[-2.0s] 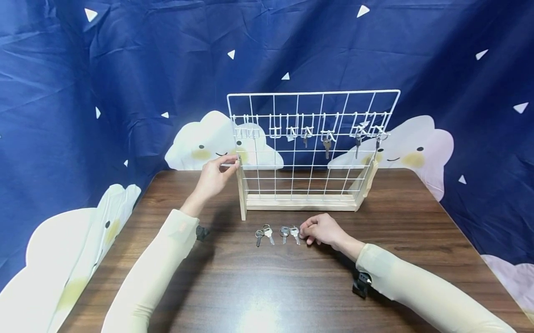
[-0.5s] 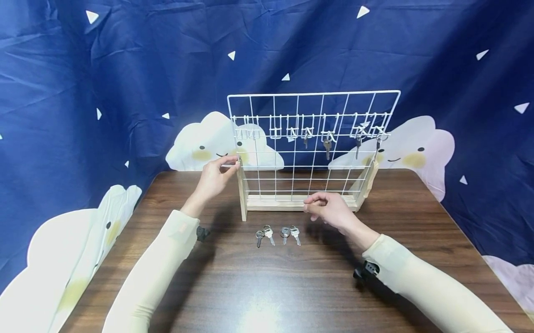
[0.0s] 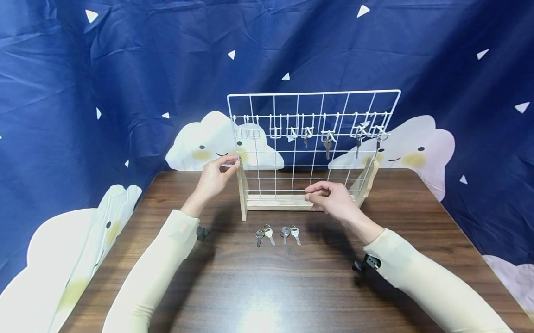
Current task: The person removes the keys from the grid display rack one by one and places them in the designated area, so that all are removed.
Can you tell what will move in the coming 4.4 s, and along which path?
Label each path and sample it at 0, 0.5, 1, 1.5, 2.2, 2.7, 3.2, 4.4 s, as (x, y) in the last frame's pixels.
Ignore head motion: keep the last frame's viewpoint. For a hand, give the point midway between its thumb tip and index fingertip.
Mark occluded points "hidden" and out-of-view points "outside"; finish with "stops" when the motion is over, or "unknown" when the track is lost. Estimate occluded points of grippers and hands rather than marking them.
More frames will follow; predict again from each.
right hand: (311, 194) (312, 187) (311, 178) (312, 168) (312, 155) (312, 147) (310, 142) (310, 141)

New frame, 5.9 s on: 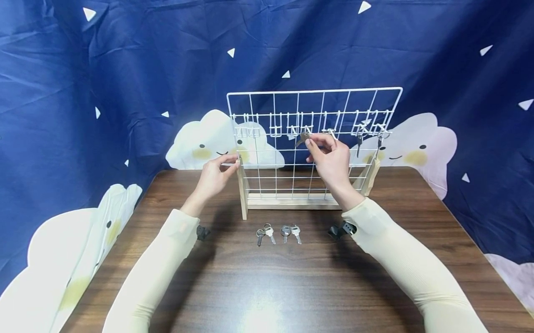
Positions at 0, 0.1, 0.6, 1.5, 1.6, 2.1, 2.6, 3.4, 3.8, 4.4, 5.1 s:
small silver key with ring: (302, 139) (304, 138) (306, 142) (310, 149) (310, 149) (311, 154) (309, 166) (310, 189) (311, 197) (310, 207) (308, 217)
right hand: (313, 139) (312, 139) (315, 142) (320, 147) (321, 147) (320, 151) (318, 162) (318, 184) (320, 192) (319, 202) (315, 213)

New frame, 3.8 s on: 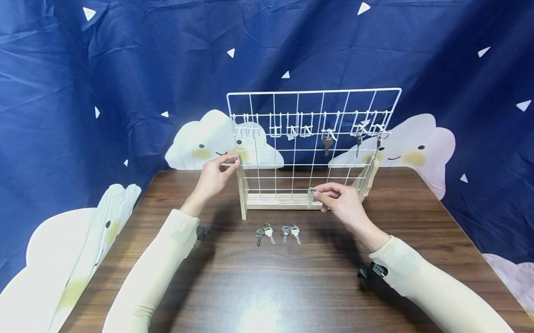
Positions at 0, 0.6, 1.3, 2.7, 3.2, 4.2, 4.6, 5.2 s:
small silver key with ring: (310, 197) (309, 207) (307, 217) (308, 231) stops
right hand: (319, 192) (318, 202) (314, 213) (316, 227) (317, 226) (321, 211) (326, 201) (329, 188)

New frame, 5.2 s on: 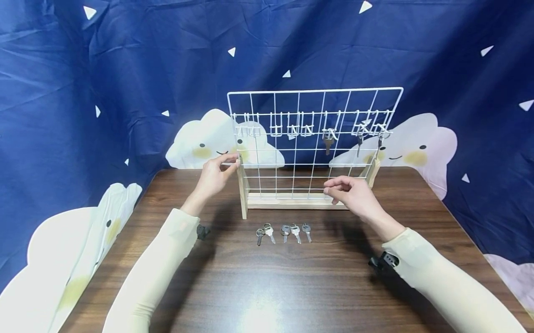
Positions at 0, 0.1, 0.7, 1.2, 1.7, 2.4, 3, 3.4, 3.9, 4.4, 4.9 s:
right hand: (330, 188) (330, 187) (333, 175) (334, 168) (337, 156) (339, 148) (339, 148) (336, 143) (333, 142) stops

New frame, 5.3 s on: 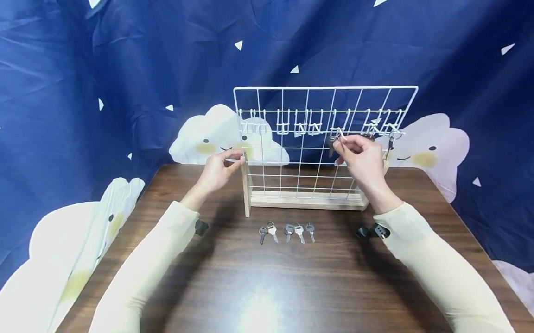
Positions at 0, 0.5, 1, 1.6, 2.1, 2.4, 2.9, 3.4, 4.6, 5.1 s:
large silver key with ring: (333, 144) (335, 146) (341, 150) (335, 166) (330, 181) (329, 188) (328, 201) (326, 211) (322, 228) (320, 229)
right hand: (340, 142) (345, 145) (350, 149) (343, 162) (340, 179) (338, 186) (337, 198) (337, 209) (332, 227) (335, 220)

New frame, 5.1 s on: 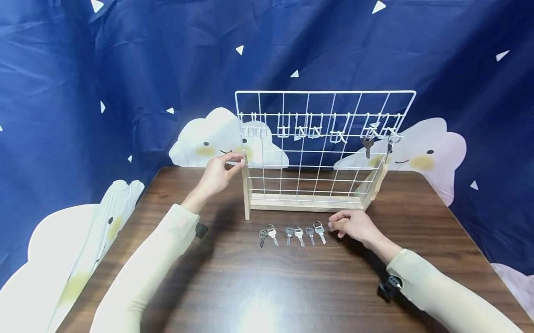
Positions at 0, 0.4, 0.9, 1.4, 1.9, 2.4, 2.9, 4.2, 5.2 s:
dark metal key with ring: (367, 144) (367, 144) (367, 144) (367, 144) (367, 144) (367, 144) (368, 144) (380, 149) (368, 171)
right hand: (335, 222) (340, 207) (355, 184) (364, 171) (374, 158) (381, 153) (379, 147) (390, 151) (376, 169)

